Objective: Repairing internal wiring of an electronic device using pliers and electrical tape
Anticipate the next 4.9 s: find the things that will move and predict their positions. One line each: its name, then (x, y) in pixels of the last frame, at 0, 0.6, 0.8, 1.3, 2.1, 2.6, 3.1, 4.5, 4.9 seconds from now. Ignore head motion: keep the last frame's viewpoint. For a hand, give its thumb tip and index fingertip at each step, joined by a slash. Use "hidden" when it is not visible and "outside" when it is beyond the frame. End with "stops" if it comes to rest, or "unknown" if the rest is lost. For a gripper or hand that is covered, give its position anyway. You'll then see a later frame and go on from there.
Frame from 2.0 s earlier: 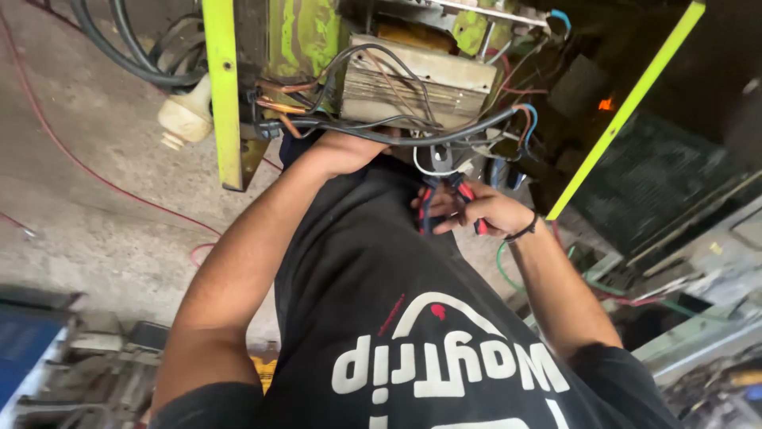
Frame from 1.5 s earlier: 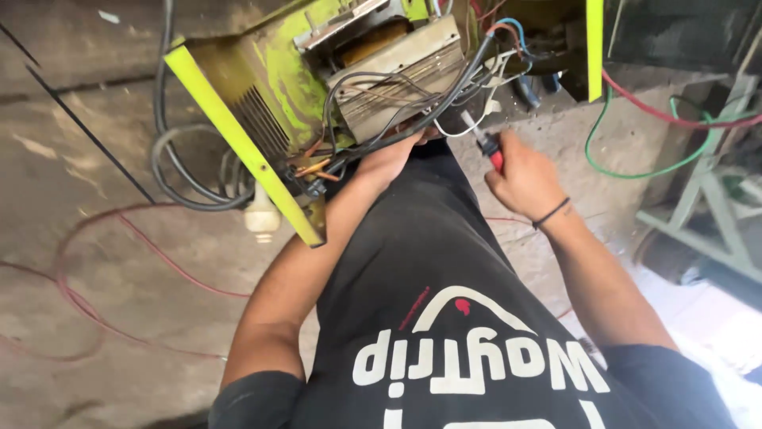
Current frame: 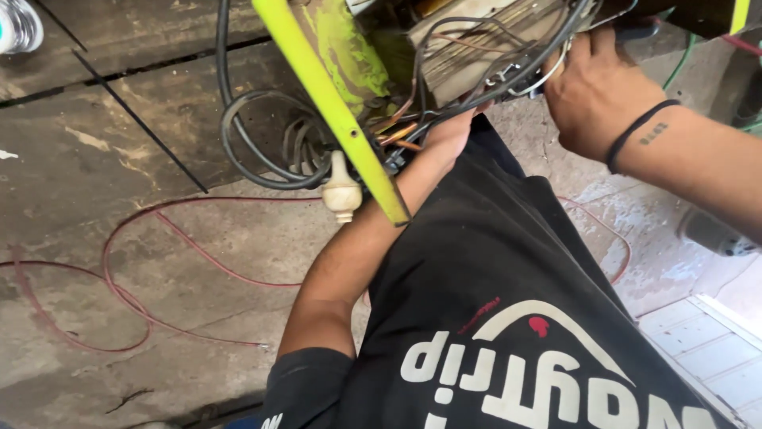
red and blue handled pliers: hidden (622, 27) (624, 31) (623, 66) (538, 128) (516, 78) (518, 80) (547, 118) (540, 102)
left hand: (447, 101)/(454, 92) (451, 107)/(465, 96) (469, 111)/(484, 101) (474, 121)/(494, 116) (493, 83)/(480, 79) (473, 76)/(480, 99) (491, 81)/(489, 83) (497, 76)/(487, 80) (486, 69)/(480, 62)
right hand: (574, 100)/(559, 52) (565, 82)/(552, 53) (561, 87)/(547, 60) (553, 88)/(528, 58) (510, 138)/(520, 111) (500, 107)/(490, 69) (508, 107)/(499, 76) (610, 148)/(515, 136) (614, 118)/(512, 128)

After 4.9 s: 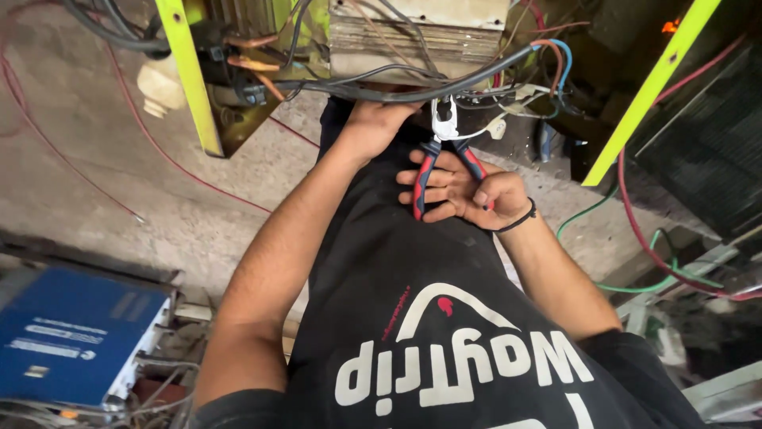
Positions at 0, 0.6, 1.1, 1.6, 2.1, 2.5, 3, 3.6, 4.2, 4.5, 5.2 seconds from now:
red and blue handled pliers: (445, 153) (454, 150) (445, 149) (438, 142) (434, 135) (438, 140) (443, 139) (439, 141) (443, 148) (445, 153) (472, 158)
left hand: (429, 94)/(433, 87) (428, 93)/(434, 84) (426, 91)/(428, 97) (424, 97)/(426, 87) (433, 92)/(436, 80) (435, 92)/(438, 82) (438, 91)/(442, 85) (431, 80)/(433, 81) (432, 84)/(430, 90) (439, 89)/(435, 97) (428, 111)/(429, 98)
right hand: (488, 207)/(413, 159) (480, 187)/(427, 157) (481, 197)/(415, 159) (482, 192)/(411, 157) (483, 175)/(405, 143) (476, 177)/(407, 148) (470, 178)/(405, 148) (469, 174)/(407, 142) (462, 183)/(408, 150) (459, 184)/(414, 155) (471, 193)/(479, 159)

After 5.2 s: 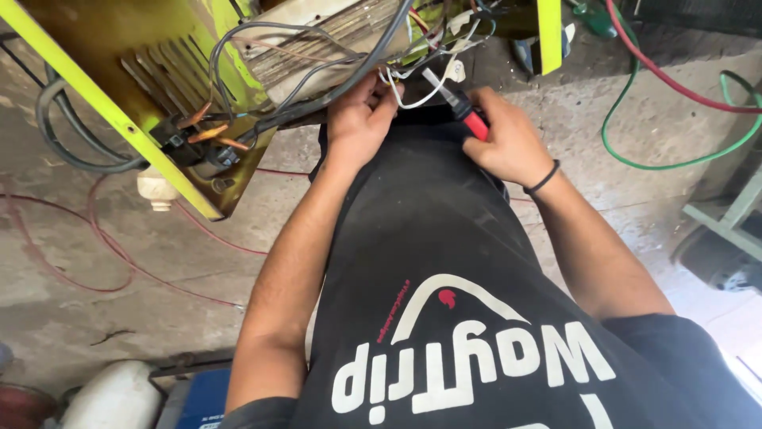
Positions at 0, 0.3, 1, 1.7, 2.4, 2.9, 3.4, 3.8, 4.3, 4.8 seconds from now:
red and blue handled pliers: (461, 108) (446, 120) (442, 113) (466, 92) (469, 99) (475, 83) (482, 105) (545, 108) (586, 54) outside
left hand: (398, 90)/(394, 78) (393, 83)/(397, 87) (405, 74)/(404, 108) (395, 93)/(390, 92) (382, 79)/(384, 91) (395, 77)/(384, 80) (392, 84)/(386, 83) (387, 101)/(392, 83) (386, 78)/(400, 60) (414, 131)/(402, 107)
right hand: (476, 141)/(468, 106) (452, 150)/(451, 127) (451, 143)/(454, 124) (479, 115)/(481, 105) (484, 127)/(487, 105) (488, 103)/(492, 76) (487, 122)/(501, 98) (542, 141)/(549, 122) (561, 82)/(592, 59) outside

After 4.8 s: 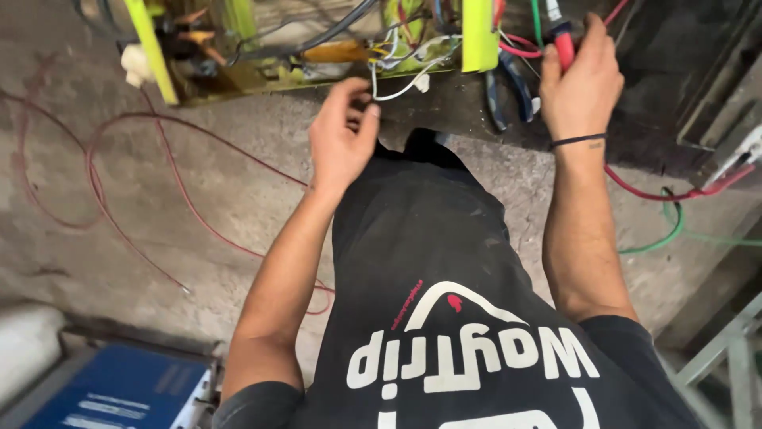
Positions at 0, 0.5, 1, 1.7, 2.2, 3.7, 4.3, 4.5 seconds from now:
red and blue handled pliers: (560, 33) outside (560, 9) (555, 30) stops
green handled screwdriver: (553, 97) (553, 97) (553, 97) (549, 115) (546, 128) hidden hidden (559, 157)
thin white wire: (386, 98) (401, 101) (387, 101) (406, 103) (407, 97) (432, 66) (405, 101) (422, 86)
small white tape piece: (421, 82) (421, 82) (421, 82) (421, 82) (421, 82) hidden (443, 138) (517, 123)
left hand: (371, 109)/(367, 85) (367, 116)/(396, 88) (368, 104)/(372, 95) (369, 111)/(391, 93) (405, 108)/(417, 84) (430, 69)/(432, 67) (406, 105)/(410, 91) (414, 91)/(421, 80)
right hand: (552, 49)/(591, 14) outside (388, 109)/(400, 81) (549, 103)/(558, 63) (542, 128)/(549, 126) (426, 96)/(427, 95) (450, 140)/(451, 147) (526, 122)/(525, 131)

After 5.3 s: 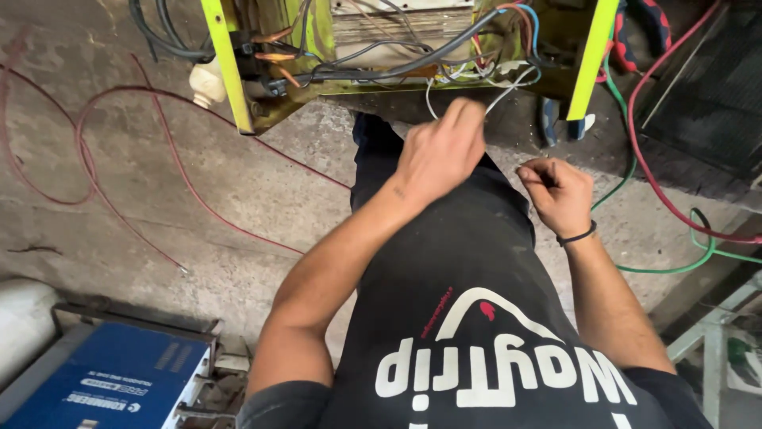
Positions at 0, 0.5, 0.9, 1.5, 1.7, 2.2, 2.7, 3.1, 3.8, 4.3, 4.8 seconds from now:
green handled screwdriver: (548, 181) (594, 179) (524, 151) (596, 157) (595, 158) (617, 138) (627, 113) (599, 149) (634, 125) (614, 146) (595, 166)
thin white wire: (488, 107) (457, 124) (473, 120) (480, 113) (480, 115) (499, 104) (506, 107) (490, 111) (493, 110) (492, 108) (481, 102)
left hand: (478, 129)/(480, 120) (413, 152)/(413, 145) (457, 136)/(472, 115) (446, 133)/(473, 107) (452, 130)/(464, 119) (483, 102)/(497, 91) (473, 106)/(499, 90) (470, 127)/(485, 113) (485, 101)/(481, 104) (469, 111)/(479, 106) (455, 118)/(460, 113)
right hand: (520, 168)/(524, 168) (609, 140)/(614, 115) (517, 160)/(527, 132) (522, 122)/(501, 93) (517, 124)/(500, 92) (515, 113)/(513, 106) (514, 124)/(529, 115) (507, 118)/(516, 109) (526, 112)/(525, 121) (508, 121)/(518, 112) (517, 121)/(514, 124)

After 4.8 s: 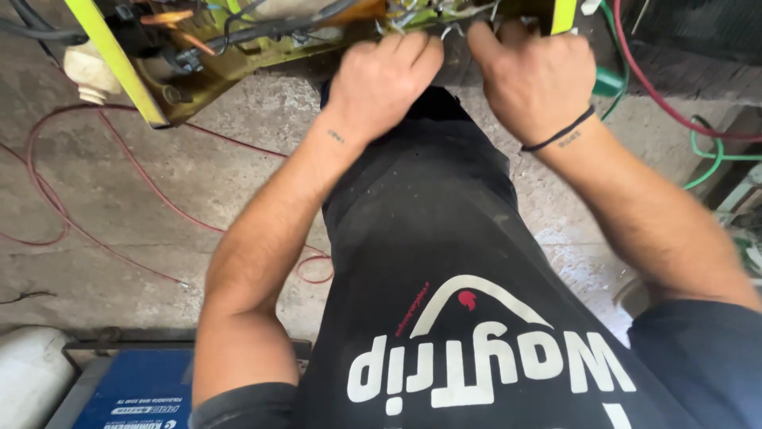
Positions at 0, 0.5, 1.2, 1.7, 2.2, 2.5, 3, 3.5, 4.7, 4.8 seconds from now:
green handled screwdriver: (601, 80) (631, 31) (590, 74) (604, 70) (619, 39) (620, 38) (615, 55) (611, 35) (595, 3) (595, 3)
thin white wire: (451, 31) (450, 40) (453, 27) (447, 32) (449, 39) (449, 43) (450, 39) (452, 41) (485, 40) (485, 41)
left hand: (424, 55)/(429, 48) (422, 24)/(438, 17) (422, 39)/(430, 29) (400, 45)/(408, 53) (411, 52)/(441, 34) (420, 57)/(431, 51) (418, 38)/(426, 32) (415, 36)/(434, 24) (469, 44)/(470, 38) (469, 43)/(471, 38)
right hand: (499, 45)/(495, 48) (499, 29)/(505, 39) (472, 38)/(488, 34) (494, 40)/(495, 50) (496, 29)/(494, 39) (492, 27)/(490, 39) (510, 35)/(496, 41) (494, 23)/(489, 35) (506, 44)/(543, 42) (509, 49)/(544, 38)

